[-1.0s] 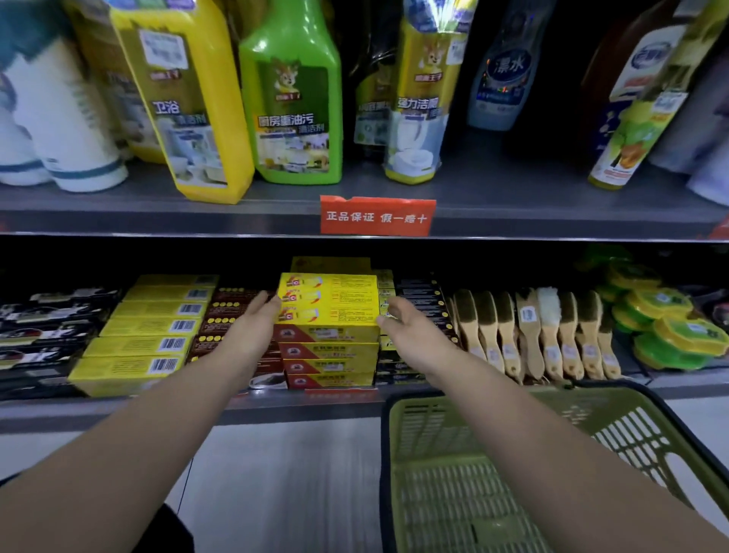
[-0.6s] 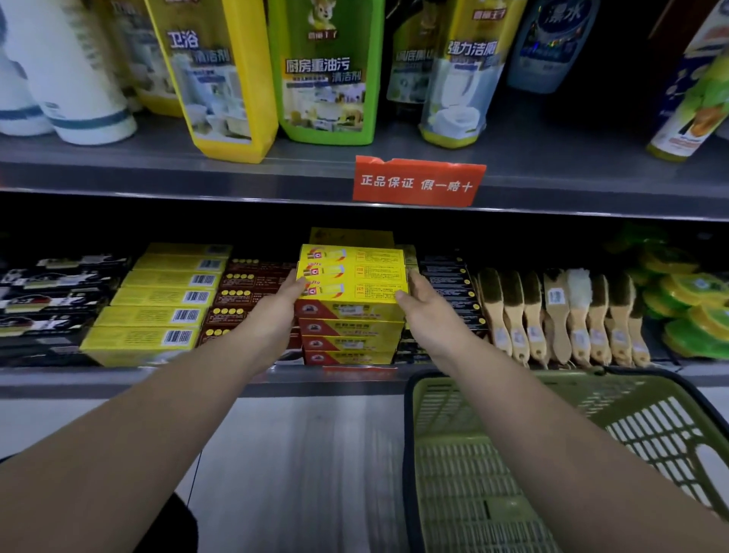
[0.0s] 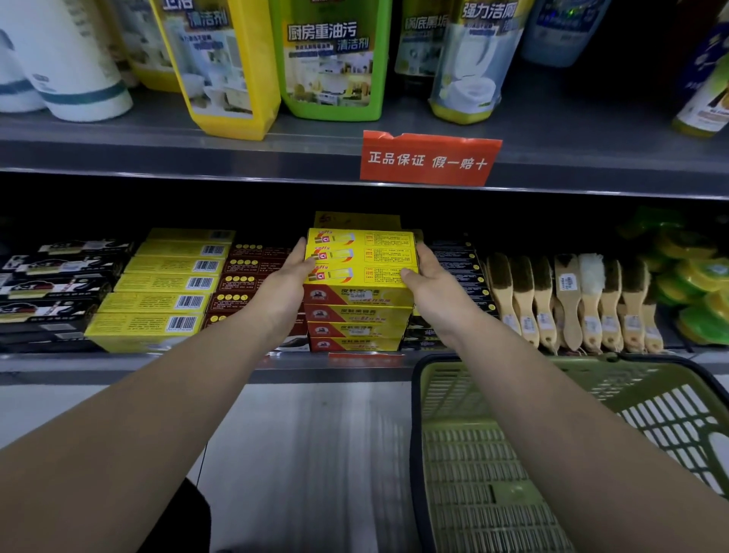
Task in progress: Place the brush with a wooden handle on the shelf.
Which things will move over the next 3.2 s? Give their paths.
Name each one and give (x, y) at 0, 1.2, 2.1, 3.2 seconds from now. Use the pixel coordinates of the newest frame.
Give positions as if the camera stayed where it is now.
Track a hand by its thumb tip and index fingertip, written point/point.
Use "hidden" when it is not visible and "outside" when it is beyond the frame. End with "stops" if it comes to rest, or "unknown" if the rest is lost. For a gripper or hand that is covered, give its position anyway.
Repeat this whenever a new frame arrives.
left hand: (309, 260)/(307, 238) (289, 320)/(301, 289) (247, 330)/(256, 285) (191, 342)/(188, 260)
right hand: (403, 269)/(416, 239) (407, 348)/(413, 307) (249, 364)/(242, 348) (198, 257)/(208, 219)

